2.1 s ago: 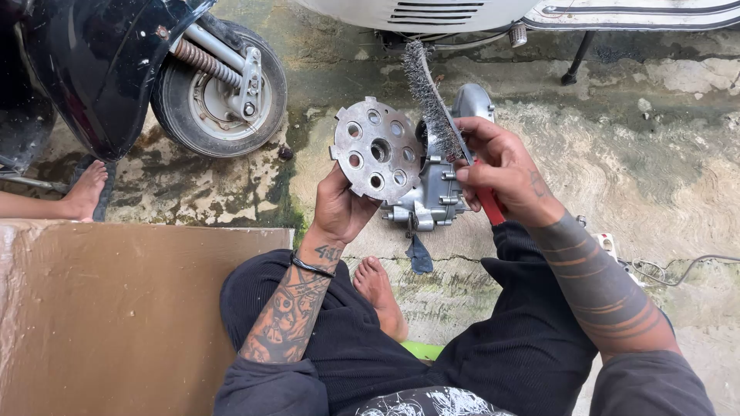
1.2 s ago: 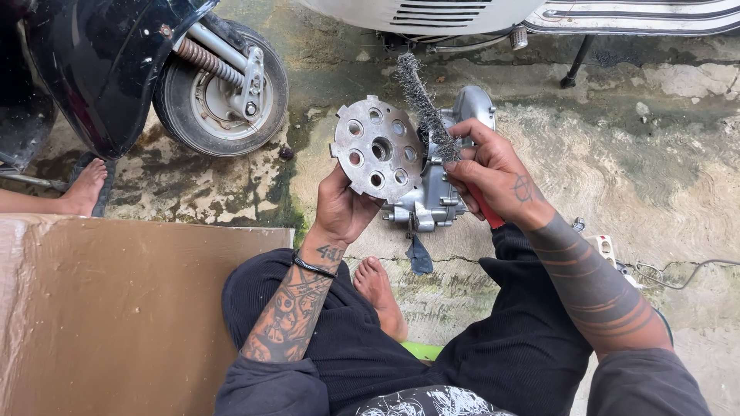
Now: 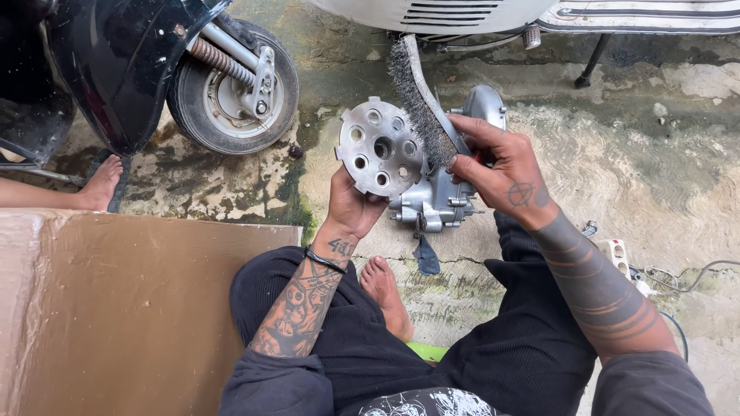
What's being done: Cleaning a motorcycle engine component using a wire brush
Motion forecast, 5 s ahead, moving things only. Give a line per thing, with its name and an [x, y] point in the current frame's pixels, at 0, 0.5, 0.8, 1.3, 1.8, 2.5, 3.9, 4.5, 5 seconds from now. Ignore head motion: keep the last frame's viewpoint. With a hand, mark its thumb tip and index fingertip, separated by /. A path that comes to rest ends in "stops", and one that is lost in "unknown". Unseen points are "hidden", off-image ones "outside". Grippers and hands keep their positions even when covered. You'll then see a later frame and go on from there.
round metal clutch plate with holes: [382, 148] [378, 149] [381, 153] [393, 146] [400, 132] [403, 149] [392, 152] [397, 155] [360, 142]
wire brush with red handle: [438, 125] [433, 134] [448, 121] [432, 137] [409, 168] [415, 161] [409, 168] [410, 176] [530, 91]
left hand: [363, 162]/[369, 170] [356, 143]/[383, 149] [359, 151]/[383, 153] [380, 154]/[380, 172] [387, 148]/[410, 151] [381, 151]/[400, 147] [380, 145]/[394, 143] [384, 157]/[396, 141] [327, 154]/[351, 131]
right hand: [454, 159]/[451, 120] [455, 162]/[447, 127] [467, 158]/[458, 119] [455, 170]/[442, 134] [437, 179]/[421, 157] [443, 178]/[431, 151] [426, 167]/[420, 157] [433, 170]/[423, 162] [543, 106]/[542, 103]

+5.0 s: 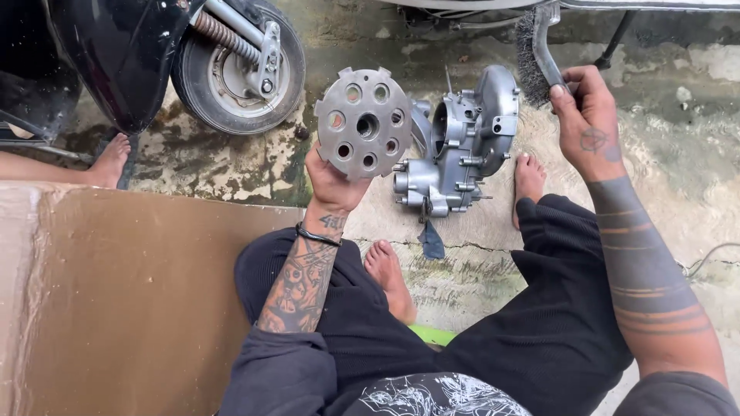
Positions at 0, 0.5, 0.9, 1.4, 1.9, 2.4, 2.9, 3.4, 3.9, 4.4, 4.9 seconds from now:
round metal clutch plate with holes: [364, 124] [353, 119] [350, 120] [357, 131] [364, 129] [341, 121] [345, 133] [354, 136] [366, 133] [366, 123] [379, 130]
wire brush with red handle: [543, 72] [472, 73] [427, 92] [431, 109] [437, 114] [513, 65] [469, 75] [469, 75] [465, 78] [439, 105] [430, 110]
left hand: [331, 136]/[355, 112] [326, 133]/[348, 104] [334, 138]/[338, 124] [333, 137]/[344, 119] [340, 132]/[353, 121] [341, 121]/[361, 116] [324, 138]/[335, 137] [333, 128]/[345, 131] [343, 127]/[356, 128] [344, 127]/[362, 120] [365, 146]/[377, 130]
right hand: [556, 88]/[556, 84] [486, 85]/[487, 75] [449, 97]/[444, 82] [459, 110]/[453, 98] [467, 113]/[464, 103] [533, 71]/[531, 61] [491, 86]/[487, 72] [492, 88]/[488, 74] [486, 93]/[482, 82] [459, 111]/[462, 99] [451, 116]/[452, 103]

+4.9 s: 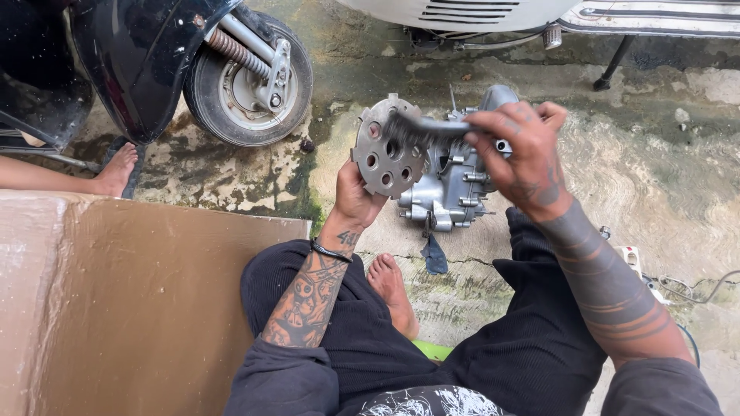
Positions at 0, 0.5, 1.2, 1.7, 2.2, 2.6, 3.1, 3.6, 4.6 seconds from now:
round metal clutch plate with holes: [390, 147] [394, 147] [388, 146] [389, 146] [391, 147] [392, 148] [398, 149] [399, 156] [401, 157]
wire brush with red handle: [442, 129] [447, 130] [427, 150] [429, 148] [431, 143] [425, 147] [433, 139] [436, 142] [434, 146]
left hand: [376, 162]/[387, 147] [377, 160]/[384, 133] [373, 150]/[384, 141] [375, 151]/[390, 143] [378, 156]/[390, 150] [378, 154]/[392, 146] [398, 163]/[399, 155] [384, 164]/[397, 158] [394, 168]/[400, 163]
right hand: [462, 135]/[464, 123] [471, 134]/[472, 122] [454, 146]/[452, 138] [457, 147]/[456, 137] [458, 143]/[459, 132] [456, 145]/[454, 133] [460, 142]/[460, 129] stops

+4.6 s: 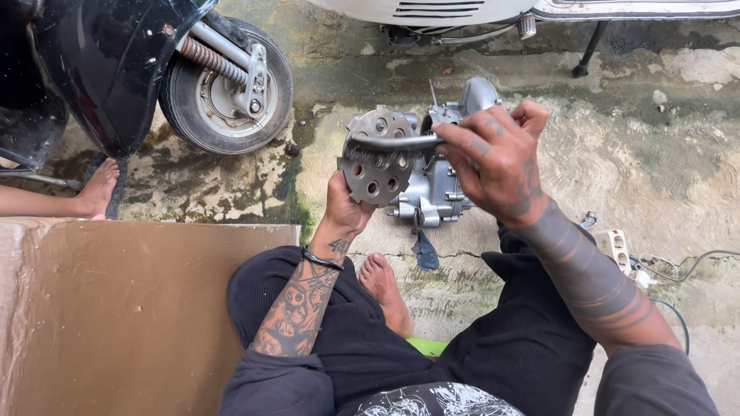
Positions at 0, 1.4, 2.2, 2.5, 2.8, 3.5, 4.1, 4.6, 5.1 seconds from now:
wire brush with red handle: [407, 144] [410, 139] [402, 155] [399, 158] [412, 139] [408, 149] [412, 138] [438, 96] [517, 69]
left hand: [370, 169]/[376, 163] [365, 164]/[378, 156] [365, 164]/[378, 156] [362, 163]/[378, 155] [368, 161]/[380, 155] [365, 161]/[382, 155] [368, 160]/[382, 154] [357, 157]/[378, 142] [345, 156]/[374, 141]
right hand: [436, 141]/[432, 128] [437, 138]/[435, 126] [432, 149]/[427, 140] [428, 153]/[422, 142] [443, 137]/[438, 129] [434, 148]/[435, 139] [439, 136]/[439, 127] [466, 102]/[468, 89] [531, 89]/[531, 84]

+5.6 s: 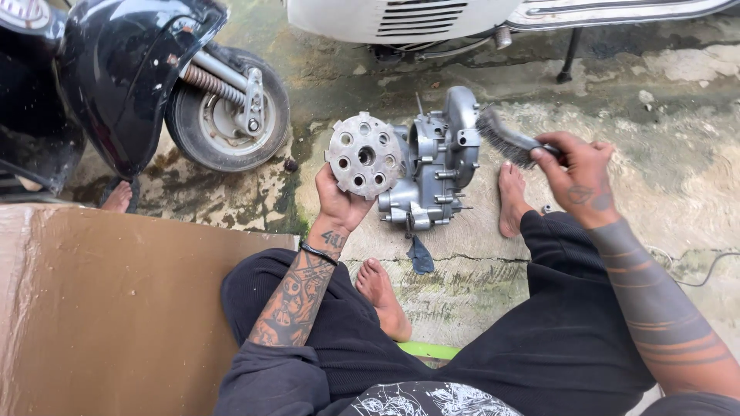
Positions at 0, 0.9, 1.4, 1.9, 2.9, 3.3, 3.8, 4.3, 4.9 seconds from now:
round metal clutch plate with holes: [364, 155] [351, 238] [377, 271] [372, 229] [375, 189] [358, 161] [465, 168] [454, 182] [384, 124]
wire brush with red handle: [516, 143] [531, 249] [501, 275] [522, 213] [506, 183] [490, 191] [545, 172] [584, 177] [499, 126]
left hand: [338, 155]/[363, 138] [318, 257]/[329, 244] [351, 286]/[362, 277] [341, 226]/[362, 221] [345, 190]/[366, 172] [340, 172]/[366, 152] [433, 161]/[460, 171] [426, 165]/[453, 178] [346, 121]/[389, 105]
right hand: [533, 154]/[536, 142] [540, 265]/[537, 258] [514, 286]/[515, 274] [532, 231]/[528, 224] [516, 209]/[512, 201] [500, 212]/[495, 206] [551, 196]/[548, 185] [591, 198]/[590, 185] [550, 124]/[544, 113]

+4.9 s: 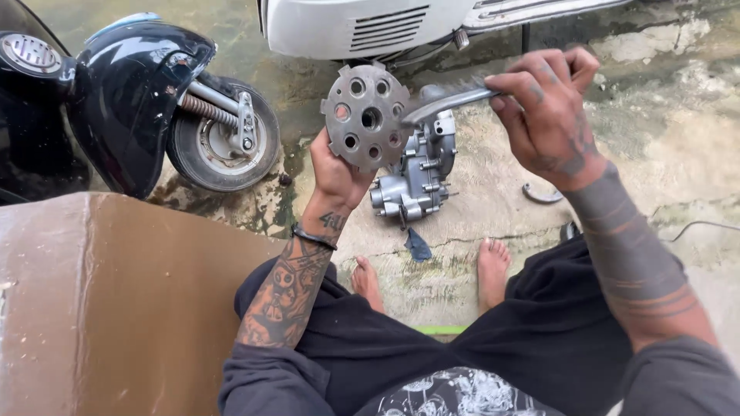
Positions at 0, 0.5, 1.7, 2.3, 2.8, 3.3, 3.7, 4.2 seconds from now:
round metal clutch plate with holes: [368, 117] [365, 102] [373, 132] [388, 138] [395, 151] [397, 149] [383, 139] [373, 137]
wire brush with red handle: [458, 101] [392, 137] [506, 29] [420, 106] [405, 136] [403, 146] [405, 134] [402, 139]
left hand: [335, 117]/[370, 101] [351, 100]/[368, 92] [351, 133]/[371, 122] [375, 126]/[386, 124] [384, 147]/[394, 140] [389, 132]/[399, 121] [375, 127]/[386, 117] [363, 130]/[373, 126]
right hand: [496, 93]/[490, 86] [410, 131]/[409, 122] [526, 27]/[527, 34] [440, 103]/[444, 100] [418, 133]/[422, 131] [418, 138]/[421, 137] [426, 123]/[436, 125] [423, 129]/[430, 136]

